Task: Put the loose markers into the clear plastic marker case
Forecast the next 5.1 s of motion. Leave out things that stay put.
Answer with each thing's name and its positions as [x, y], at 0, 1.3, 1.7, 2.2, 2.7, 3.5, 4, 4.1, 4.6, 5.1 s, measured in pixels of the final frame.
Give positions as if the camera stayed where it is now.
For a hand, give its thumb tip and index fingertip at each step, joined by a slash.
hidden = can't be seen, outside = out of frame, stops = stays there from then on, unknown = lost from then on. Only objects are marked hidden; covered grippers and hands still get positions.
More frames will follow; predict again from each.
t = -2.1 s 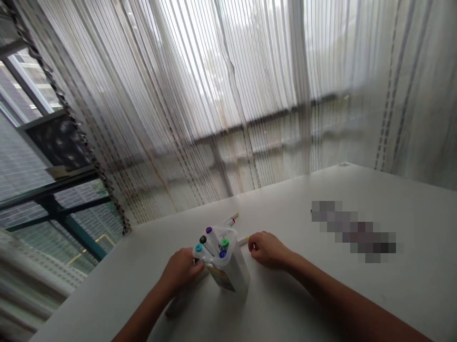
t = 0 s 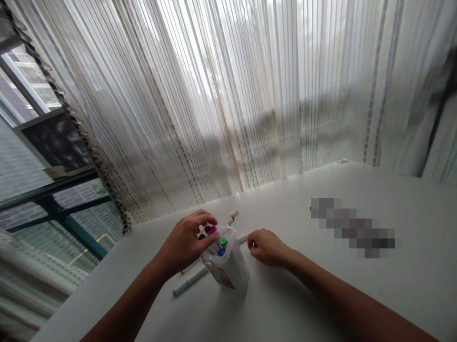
clear plastic marker case: [225, 263] [225, 263] [225, 263] [225, 263] [225, 263] [227, 269] [230, 274] stops
pink-capped white marker: [217, 242] hidden hidden [214, 246] [214, 246] [220, 247] [220, 250] [220, 249] [220, 256] [219, 256]
left hand: [218, 233]/[218, 228] [219, 236]/[218, 223] [228, 244]/[233, 241] [219, 231]/[221, 231] [217, 238]/[220, 230] [224, 237]/[214, 236] [225, 247]/[216, 238] [225, 246]/[216, 239] [224, 246]/[210, 243] [225, 249]/[213, 243]

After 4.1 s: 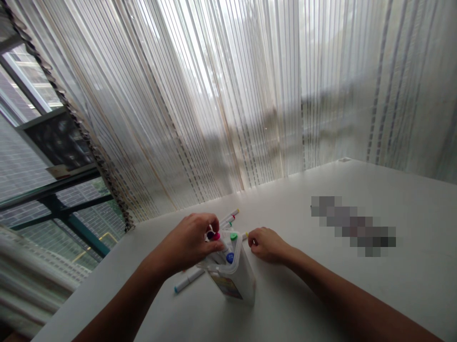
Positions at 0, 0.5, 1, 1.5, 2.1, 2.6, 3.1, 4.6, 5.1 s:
dark blue-capped white marker: [230, 257] [230, 257] [230, 257] [230, 257] [230, 257] [230, 257] [232, 259] [206, 262] [206, 262]
left hand: [226, 243]/[217, 237] [225, 244]/[212, 241] [226, 246]/[214, 240] [221, 237]/[209, 238] [221, 239]/[216, 247] [228, 237]/[239, 238] [234, 264]/[238, 264] [203, 261]/[203, 252] [199, 262]/[198, 259]

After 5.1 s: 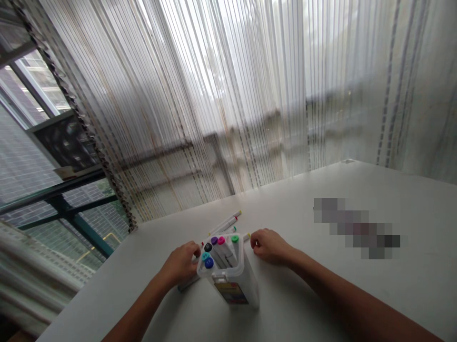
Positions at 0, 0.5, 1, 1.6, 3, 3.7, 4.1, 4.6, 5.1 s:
clear plastic marker case: [231, 274] [231, 274] [231, 274] [231, 274] [231, 274] [231, 274] [231, 274] [234, 282] [235, 283]
orange-capped white marker: hidden [200, 245] [179, 243] [211, 257] [222, 267] [219, 268] [216, 268] [217, 275] [230, 272]
left hand: [202, 262]/[201, 260] [196, 251]/[192, 255] [165, 241]/[161, 234] [220, 261]/[212, 260] [225, 265]/[234, 265] [223, 263]/[227, 271] [214, 261]/[224, 261] [217, 265]/[222, 274] [215, 291]/[230, 246]

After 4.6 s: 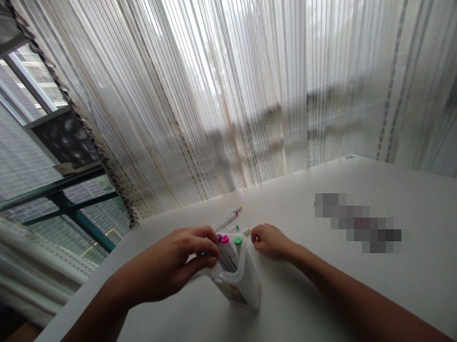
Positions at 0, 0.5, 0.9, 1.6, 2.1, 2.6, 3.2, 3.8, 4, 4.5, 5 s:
green-capped white marker: [239, 243] [239, 243] [239, 243] [239, 243] [239, 243] [239, 243] [242, 240] [238, 253] [236, 257] [236, 254] [236, 252]
left hand: [218, 258]/[223, 267] [216, 284]/[231, 240] [230, 282]/[233, 239] [236, 267]/[248, 250] [244, 261]/[245, 268] [242, 255]/[242, 263] [235, 241]/[252, 239] [237, 250]/[242, 252] [236, 249]/[239, 256] [204, 231]/[210, 231] [223, 245]/[225, 247]

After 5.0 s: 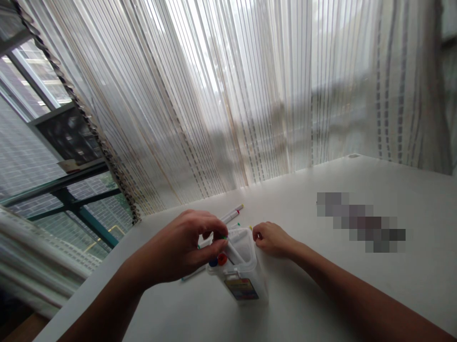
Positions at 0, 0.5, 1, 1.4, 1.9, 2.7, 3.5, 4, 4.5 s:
clear plastic marker case: [240, 268] [240, 268] [240, 268] [240, 268] [240, 268] [219, 292] [231, 286] [235, 282] [241, 286]
green-capped white marker: [238, 249] [238, 247] [236, 249] [238, 246] [248, 256] stops
left hand: [226, 242]/[228, 244] [232, 235]/[230, 236] [235, 236]/[232, 243] [236, 236]/[238, 238] [221, 240]/[226, 224] [249, 300]/[243, 260] [217, 274]/[221, 245] [226, 268]/[231, 258] [234, 275]/[241, 264]
right hand: [260, 239]/[254, 242] [259, 239]/[254, 242] [259, 239]/[254, 242] [260, 239]/[254, 242] [260, 239]/[254, 242] [253, 259]/[251, 265] [255, 261]/[251, 261] [256, 260]/[251, 260] [260, 252]/[258, 256]

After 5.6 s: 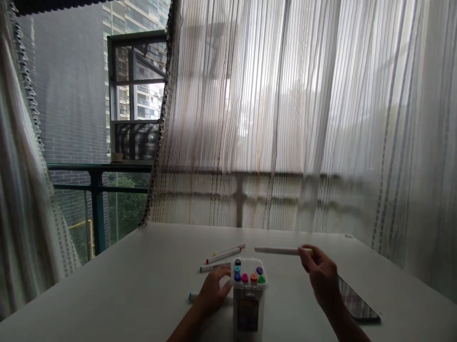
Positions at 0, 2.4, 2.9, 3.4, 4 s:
yellow-capped white marker: [283, 251] [248, 268] stops
light teal-capped white marker: [196, 296] [196, 296] [196, 296] [196, 296] [203, 261]

